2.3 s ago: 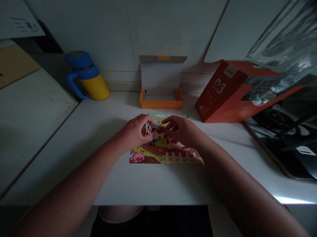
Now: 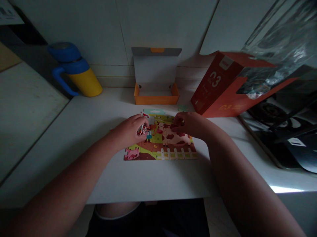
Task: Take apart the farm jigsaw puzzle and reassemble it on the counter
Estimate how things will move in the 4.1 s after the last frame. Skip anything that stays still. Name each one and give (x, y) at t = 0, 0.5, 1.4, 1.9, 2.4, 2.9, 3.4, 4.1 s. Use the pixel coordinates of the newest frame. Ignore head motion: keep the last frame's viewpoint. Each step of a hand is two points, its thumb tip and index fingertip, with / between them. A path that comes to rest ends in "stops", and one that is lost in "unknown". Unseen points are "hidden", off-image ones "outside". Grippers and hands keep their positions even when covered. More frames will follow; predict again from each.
jigsaw piece with cloud and red tractor: hidden hidden hidden (157, 118) (178, 104) (179, 109) (180, 111) (178, 114)
left hand: (145, 132)/(147, 129) (147, 134)/(149, 116) (149, 136)/(154, 108) (149, 134)/(149, 106) (150, 135)/(152, 111) (149, 135)/(153, 114) (149, 135)/(154, 116) (149, 135)/(155, 117)
right hand: (175, 130)/(177, 127) (167, 128)/(169, 128) (150, 136)/(150, 125) (164, 122)/(163, 109) (181, 107)/(180, 107) (182, 112)/(182, 108) (184, 114)/(182, 107) (182, 111)/(183, 107)

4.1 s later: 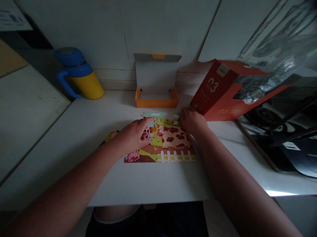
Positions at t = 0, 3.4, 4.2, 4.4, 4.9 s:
mint green sky jigsaw piece: hidden (181, 105) (170, 115) (168, 116) (167, 116)
left hand: (150, 137)/(155, 120) (146, 142)/(150, 133) stops
right hand: (181, 114)/(183, 111) (181, 110)/(183, 107) (173, 117)/(171, 116) (170, 117)/(167, 114) (171, 119)/(170, 116)

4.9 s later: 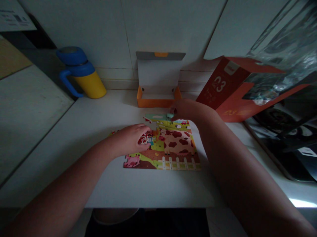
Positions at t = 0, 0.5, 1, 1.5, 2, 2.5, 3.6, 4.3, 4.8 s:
stack of jigsaw pieces: (145, 138) (144, 139) (145, 135) (143, 129) (143, 129) (139, 126) (137, 123) (135, 121) (134, 118)
barn roof jigsaw piece: hidden hidden hidden hidden hidden (146, 123) (143, 119) (144, 120) (143, 117)
left hand: (149, 144)/(151, 136) (149, 144)/(151, 135) (148, 140)/(152, 122) (147, 136)/(145, 106) (148, 137)/(146, 104) (144, 131)/(142, 104) (147, 127)/(145, 114) (142, 129)/(142, 116) (147, 125)/(143, 114)
right hand: (173, 120)/(173, 116) (174, 121)/(171, 117) (167, 120)/(165, 117) (147, 132)/(144, 128) (145, 131)/(145, 127) (144, 129)/(146, 124) (143, 118)/(145, 114) (145, 115)/(148, 116) (143, 108)/(147, 111)

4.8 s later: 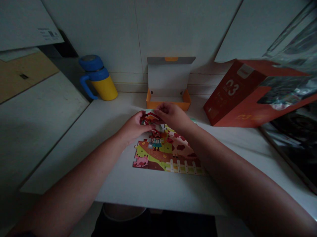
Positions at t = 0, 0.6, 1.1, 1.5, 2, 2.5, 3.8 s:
stack of jigsaw pieces: (143, 119) (127, 107) (130, 110) (131, 110) (132, 110) (132, 111) (133, 121)
mint jigsaw piece with red roof edge: hidden (135, 106) (137, 107) (137, 108) (139, 108) (142, 110) (141, 111)
left hand: (156, 127)/(152, 116) (134, 107)/(127, 102) (136, 108)/(130, 103) (136, 108)/(131, 104) (138, 109)/(132, 104) (142, 111)/(136, 105) (140, 113)/(137, 116)
right hand: (153, 110)/(156, 113) (152, 114)/(154, 113) (147, 119)/(149, 112) (148, 121)/(150, 115) (150, 121)/(151, 120) (150, 116)/(151, 118) (150, 112)/(149, 110)

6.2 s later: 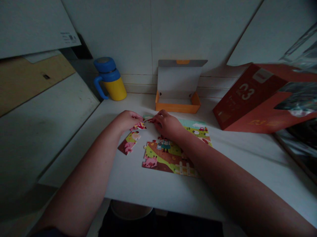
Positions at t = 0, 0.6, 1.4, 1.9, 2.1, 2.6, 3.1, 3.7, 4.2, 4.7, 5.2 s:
stack of jigsaw pieces: (139, 125) (139, 124) (140, 114) (143, 110) stops
red barn window jigsaw piece: hidden hidden (144, 119) (151, 114) (151, 113) (154, 116) (153, 120) (158, 125) (158, 129) (157, 131) (154, 131)
left hand: (144, 122)/(143, 121) (143, 121)/(142, 120) (145, 112)/(145, 107) (149, 109)/(147, 103) (150, 111)/(147, 103) (150, 111)/(147, 102) (148, 110)/(144, 102) stops
right hand: (156, 123)/(154, 121) (157, 123)/(153, 121) (153, 121)/(153, 121) (156, 113)/(158, 118) (158, 112)/(159, 115) (154, 120)/(156, 116) (155, 122)/(156, 120) (160, 124)/(161, 123) (160, 127)/(162, 129) (159, 130)/(162, 130) (158, 129)/(159, 130)

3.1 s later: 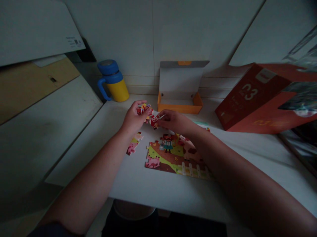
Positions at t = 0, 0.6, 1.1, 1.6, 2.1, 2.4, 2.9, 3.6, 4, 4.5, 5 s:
stack of jigsaw pieces: (143, 109) (143, 109) (142, 109) (144, 110) (144, 110) (143, 110) (142, 109) (142, 109) (142, 109) (145, 109) (148, 114)
red barn window jigsaw piece: (155, 121) (160, 126) (161, 129) (160, 132) (156, 132) (150, 129) stops
left hand: (150, 111)/(146, 103) (149, 109)/(145, 103) (149, 109)/(145, 103) (150, 109)/(146, 103) (150, 109)/(147, 104) (149, 109)/(146, 104) (149, 108)/(144, 103) (148, 109)/(145, 104) (149, 108)/(145, 103) (152, 111)/(147, 104) (151, 110)/(153, 109)
right hand: (158, 123)/(158, 121) (162, 124)/(164, 124) (162, 128)/(164, 130) (161, 131)/(164, 131) (160, 130)/(161, 130) (155, 128)/(156, 128) (153, 126)/(153, 126) (149, 130)/(148, 126) (148, 131)/(146, 127) (159, 115)/(159, 115) (155, 116)/(157, 117)

